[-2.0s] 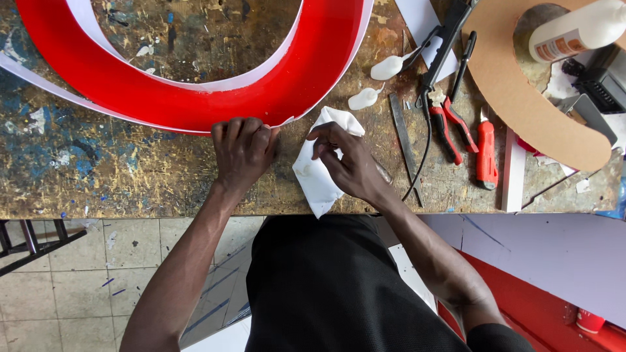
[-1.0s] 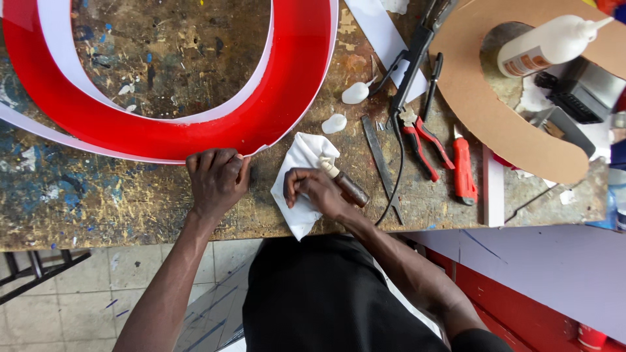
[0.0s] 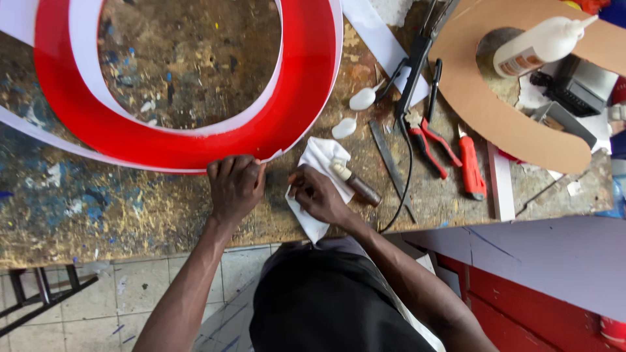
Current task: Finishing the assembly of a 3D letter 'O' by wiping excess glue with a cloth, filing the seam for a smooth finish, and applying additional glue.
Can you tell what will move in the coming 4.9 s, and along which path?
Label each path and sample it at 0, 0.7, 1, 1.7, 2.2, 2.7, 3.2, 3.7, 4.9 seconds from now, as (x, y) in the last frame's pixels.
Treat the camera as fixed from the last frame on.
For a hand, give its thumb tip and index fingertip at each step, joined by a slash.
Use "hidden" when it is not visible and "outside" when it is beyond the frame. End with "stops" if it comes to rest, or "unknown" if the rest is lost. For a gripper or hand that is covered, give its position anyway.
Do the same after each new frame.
left hand: (263, 163)/(259, 169) (261, 162)/(259, 169) (259, 163)/(259, 157) (259, 167)/(255, 145) (247, 173)/(241, 161) (244, 170)/(243, 163) (248, 169)/(245, 169) (252, 169)/(246, 171) (257, 166)/(252, 169)
right hand: (297, 191)/(288, 183) (295, 185)/(285, 183) (293, 183)/(284, 183) (258, 162)/(260, 167) (258, 164)/(261, 167) (260, 164)/(259, 166) (260, 164)/(257, 163) (268, 188)/(264, 175) (276, 189)/(264, 175)

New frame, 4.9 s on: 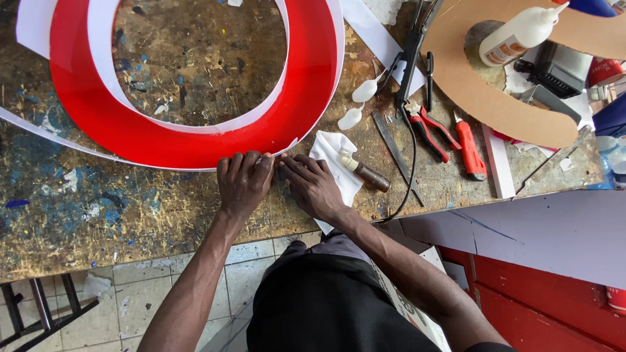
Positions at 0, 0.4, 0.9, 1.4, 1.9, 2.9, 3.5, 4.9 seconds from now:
black corded flat iron: (413, 47) (413, 47) (413, 47) (413, 47) (413, 47) (415, 48) (471, 45) (322, 134)
left hand: (271, 157)/(267, 159) (271, 157)/(268, 158) (271, 157)/(267, 160) (271, 157)/(267, 159) (271, 152)/(262, 158) (265, 155)/(260, 159) (266, 156)/(261, 161) (271, 154)/(260, 138)
right hand: (291, 178)/(279, 166) (290, 180)/(279, 165) (289, 178)/(278, 164) (291, 179)/(278, 164) (293, 176)/(283, 169) (409, 87)/(380, 71) (465, 61)/(489, 26) (290, 126)/(305, 101)

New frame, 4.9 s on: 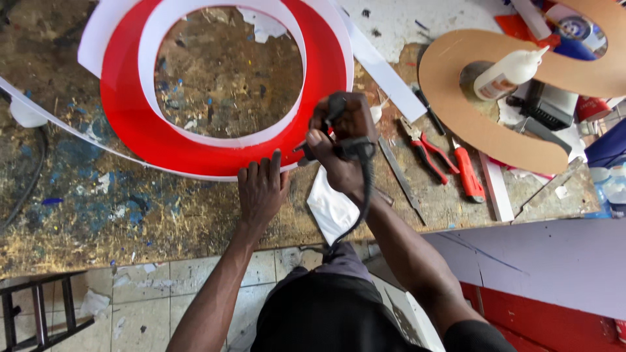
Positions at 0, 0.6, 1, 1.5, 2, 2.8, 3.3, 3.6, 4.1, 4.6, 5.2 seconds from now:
black corded flat iron: (337, 132) (424, 140) (438, 99) (429, 90) (424, 93) stops
small translucent needle-tip glue bottle: (375, 113) (375, 113) (375, 113) (375, 113) (375, 113) (372, 115) (395, 134) (361, 168) (354, 142) (305, 152) (302, 152)
left hand: (285, 164)/(277, 149) (281, 166)/(276, 169) (284, 167)/(278, 164) (283, 167)/(278, 165) (284, 166)/(278, 164) (284, 168)/(278, 165) (284, 168)/(278, 165) (285, 167)/(278, 164) (286, 167)/(279, 164) (287, 167)/(280, 163) (264, 177)/(266, 170)
right hand: (312, 126)/(324, 107) (394, 153)/(396, 114) (416, 113)/(420, 82) (428, 129)/(421, 99) (398, 119)/(400, 91) (371, 122)/(371, 103) (396, 132)/(403, 117) (357, 169)/(362, 147) (339, 150)/(356, 141) (291, 158)/(296, 146) (291, 160)/(293, 146)

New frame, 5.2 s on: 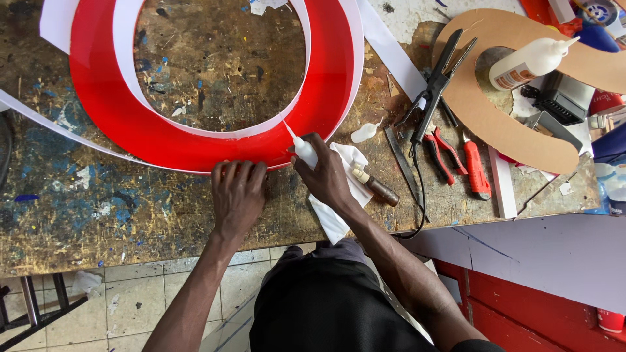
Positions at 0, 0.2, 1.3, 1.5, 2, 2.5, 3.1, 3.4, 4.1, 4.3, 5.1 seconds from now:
small translucent needle-tip glue bottle: (305, 153) (304, 153) (331, 173) (322, 185) (318, 186) (317, 186) (316, 186) (315, 185) (340, 174) (343, 168) (317, 114)
long white plastic edging strip: (188, 171) (187, 173) (186, 178) (186, 176) (189, 176) (189, 174) (191, 175) (191, 176) (192, 178) (194, 177) (200, 179)
left hand: (262, 174)/(264, 167) (264, 172)/(264, 165) (270, 170)/(264, 176) (274, 169)/(263, 175) (280, 169)/(266, 173) (281, 166)/(270, 169) (281, 165)/(277, 169) (279, 164)/(275, 173) (278, 163)/(275, 176) (280, 164)/(277, 176) (284, 178)/(283, 177)
right hand: (292, 160)/(295, 145) (292, 160)/(297, 143) (308, 171)/(314, 166) (307, 182)/(306, 176) (308, 184)/(305, 177) (307, 185)/(304, 177) (305, 185)/(303, 179) (304, 186)/(302, 178) (331, 182)/(338, 154) (336, 174)/(340, 151) (304, 118)/(314, 104)

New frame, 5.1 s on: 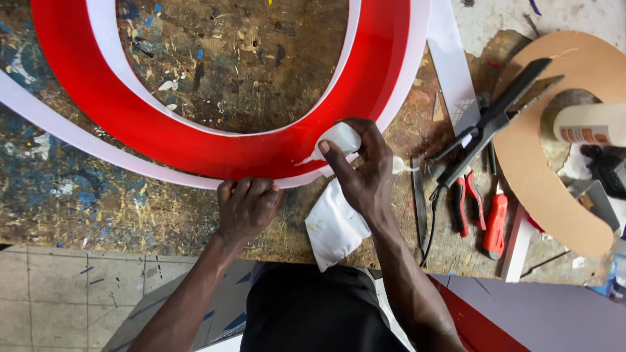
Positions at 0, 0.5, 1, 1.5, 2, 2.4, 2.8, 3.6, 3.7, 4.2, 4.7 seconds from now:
small translucent needle-tip glue bottle: (336, 141) (321, 141) (312, 141) (310, 141) (322, 136) (317, 132) (356, 131) (426, 213) (439, 202) (416, 125) (416, 126)
long white plastic edging strip: (176, 177) (175, 177) (179, 179) (180, 179) (181, 178) (182, 176) (180, 175) (177, 171) (173, 172) (170, 170) (163, 154)
left hand: (279, 188)/(278, 191) (271, 194)/(281, 192) (277, 193)/(280, 194) (273, 192)/(282, 193) (272, 193)/(282, 194) (273, 192)/(282, 192) (280, 190)/(280, 188) (267, 179)/(276, 182) (266, 179)/(276, 181) (263, 175)/(271, 180) (245, 172)/(251, 171)
right hand: (319, 145)/(336, 125) (304, 144)/(315, 125) (295, 145)/(306, 126) (293, 146)/(303, 126) (303, 138)/(312, 121) (297, 137)/(307, 118) (343, 131)/(359, 113) (409, 223)/(430, 201) (424, 212)/(447, 192) (414, 138)/(419, 120) (403, 204)/(412, 196)

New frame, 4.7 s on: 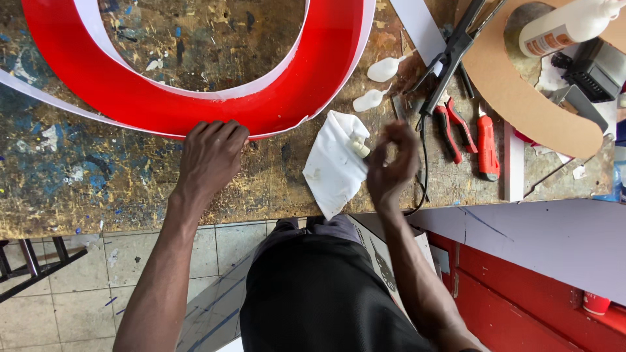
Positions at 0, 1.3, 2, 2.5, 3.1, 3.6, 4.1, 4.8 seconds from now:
long white plastic edging strip: (162, 133) (156, 127) (158, 142) (157, 145) (157, 146) (156, 148) (154, 146) (158, 137)
right hand: (384, 138)/(387, 125) (303, 168)/(295, 165) (303, 166)/(294, 163) (301, 165)/(293, 163) (267, 144)/(270, 137) (269, 141)/(275, 135) stops

